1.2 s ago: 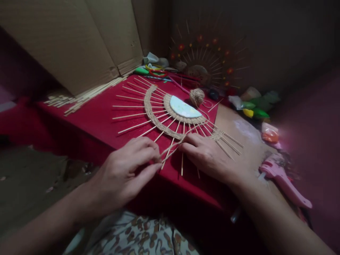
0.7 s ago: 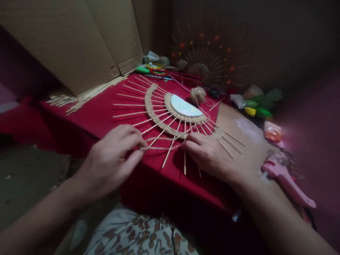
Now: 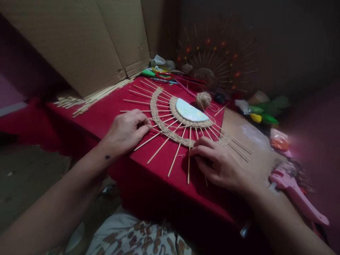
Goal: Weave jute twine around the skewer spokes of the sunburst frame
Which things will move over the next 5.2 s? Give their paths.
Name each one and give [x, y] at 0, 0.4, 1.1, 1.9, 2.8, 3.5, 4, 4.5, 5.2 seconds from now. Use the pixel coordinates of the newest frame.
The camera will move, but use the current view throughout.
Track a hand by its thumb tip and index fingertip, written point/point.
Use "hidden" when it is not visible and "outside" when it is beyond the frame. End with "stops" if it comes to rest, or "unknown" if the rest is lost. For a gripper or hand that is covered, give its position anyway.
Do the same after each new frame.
jute twine strand: [158, 130] [156, 130] [141, 148] [147, 122] [147, 118] [143, 115] [134, 123] [125, 123] [154, 98]
left hand: [149, 125]/[149, 129] [148, 125]/[149, 130] [130, 152]/[135, 152] [137, 113]/[137, 117] [139, 110]/[138, 112] [137, 109]/[137, 112] [124, 119]/[126, 124] [111, 120]/[115, 124] [155, 96]/[152, 100]
right hand: [199, 159]/[189, 159] [174, 140]/[165, 141] [167, 140]/[166, 144] [167, 141]/[167, 146] [163, 134]/[155, 133] [155, 129]/[152, 129] [156, 127]/[152, 130] [154, 126]/[150, 129] [154, 127]/[147, 131]

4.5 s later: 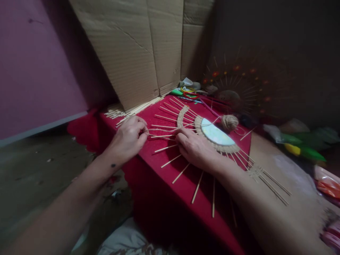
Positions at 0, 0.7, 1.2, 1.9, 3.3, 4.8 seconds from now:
sunburst frame of skewers: [210, 143] [211, 142] [213, 141] [209, 142] [222, 138] [220, 142]
jute twine strand: [156, 136] [181, 115] [177, 114] [174, 116] [183, 123] [166, 130]
left hand: [146, 132]/[147, 136] [182, 113]/[179, 116] [177, 109]/[176, 112] [177, 109]/[172, 113] [183, 117]/[178, 121] [159, 131]/[157, 136]
right hand: [181, 143]/[176, 145] [181, 144]/[174, 147] [186, 136]/[179, 133] [178, 140]/[176, 138] [203, 140]/[197, 142] [186, 141]/[182, 142]

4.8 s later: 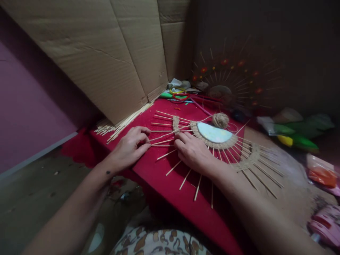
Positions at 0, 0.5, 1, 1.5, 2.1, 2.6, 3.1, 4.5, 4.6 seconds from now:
jute twine strand: [157, 140] [160, 137] [172, 125] [170, 125] [173, 129] [174, 125] [162, 136] [156, 134] [156, 134]
left hand: [150, 143]/[149, 147] [153, 131]/[154, 134] [167, 121]/[166, 123] [167, 118]/[166, 120] [172, 126]/[169, 130] [171, 127]/[169, 130] [157, 133]/[155, 135] [147, 138]/[146, 140] [146, 137]/[146, 140]
right hand: [178, 148]/[175, 149] [181, 149]/[175, 149] [187, 142]/[181, 135] [178, 142]/[177, 138] [188, 150]/[186, 147] [178, 143]/[174, 142] [179, 147]/[173, 144] [170, 133]/[168, 136] [170, 134]/[169, 137]

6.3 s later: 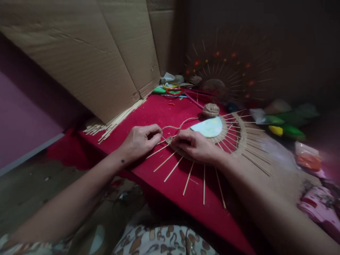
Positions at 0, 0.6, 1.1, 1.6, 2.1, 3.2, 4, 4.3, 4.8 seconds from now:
jute twine strand: [167, 127] [165, 122] [158, 129] [154, 136] [150, 141] [166, 117] [169, 122] [169, 123] [174, 128]
left hand: [159, 135]/[161, 139] [159, 132]/[157, 132] [150, 137]/[149, 137] [146, 140]/[146, 143] [140, 147]/[141, 152] [158, 123]/[159, 125] [162, 121]/[161, 120] [163, 123]/[162, 121] [169, 128]/[166, 129]
right hand: [177, 144]/[171, 146] [180, 143]/[174, 143] [173, 144]/[168, 144] [164, 140]/[163, 141] [165, 141]/[164, 141] [183, 153]/[177, 146] [179, 154]/[174, 142] [179, 153]/[174, 142] [182, 153]/[177, 146]

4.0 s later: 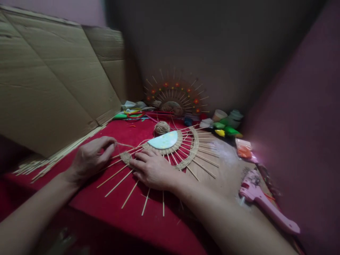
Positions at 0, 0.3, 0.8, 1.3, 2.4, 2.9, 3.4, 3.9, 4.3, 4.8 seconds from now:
sunburst frame of skewers: [166, 152] [165, 152] [164, 152] [159, 155] [160, 153] [160, 152] [162, 153] [163, 154] [161, 156] [160, 157]
ball of jute twine: [162, 128] [162, 128] [162, 128] hidden [178, 123] [191, 118] [193, 117] hidden hidden hidden
jute twine strand: [123, 145] [123, 146] [130, 149] [135, 149] [148, 137] [159, 122] [150, 137] [123, 144] [128, 154] [123, 161]
left hand: [114, 145]/[116, 144] [114, 146]/[116, 145] [122, 150]/[122, 151] [123, 152]/[122, 155] [124, 153]/[122, 156] [124, 153]/[122, 157] [125, 152]/[122, 156] [119, 150]/[124, 150] [117, 158]/[120, 153] [115, 166]/[122, 160]
right hand: [133, 174]/[129, 163] [133, 173]/[129, 163] [134, 172]/[131, 167] [157, 132]/[151, 130] [171, 121]/[172, 121] [189, 87]/[189, 90] [192, 107]/[190, 106] [127, 149]/[120, 147] [131, 157]/[128, 159] [124, 165]/[121, 166]

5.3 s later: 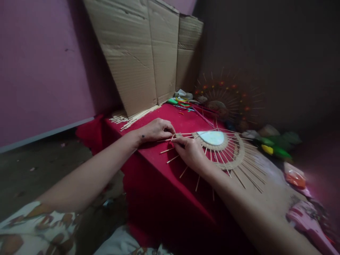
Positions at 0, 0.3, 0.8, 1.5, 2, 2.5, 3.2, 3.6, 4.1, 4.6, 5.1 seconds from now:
jute twine strand: [173, 137] [171, 137] [164, 139] [158, 144] [186, 147] [191, 149] [192, 151] [182, 163] [170, 170] [170, 176] [178, 173]
left hand: [172, 136]/[175, 137] [171, 139]/[174, 139] [169, 139]/[174, 140] [170, 141]/[173, 140] [172, 140]/[173, 140] [174, 141]/[174, 139] [177, 144]/[179, 144] [183, 158]/[184, 163] [177, 159]/[178, 165] [178, 166]/[173, 166] [175, 163]/[172, 166]
right hand: [175, 143]/[169, 142] [169, 142]/[165, 140] [160, 144]/[159, 145] [156, 154]/[157, 158] [187, 152]/[184, 153] [190, 157]/[184, 154] [190, 159]/[182, 158] [186, 172]/[182, 175] [175, 183]/[171, 188] [178, 193]/[170, 183] [188, 184]/[186, 189]

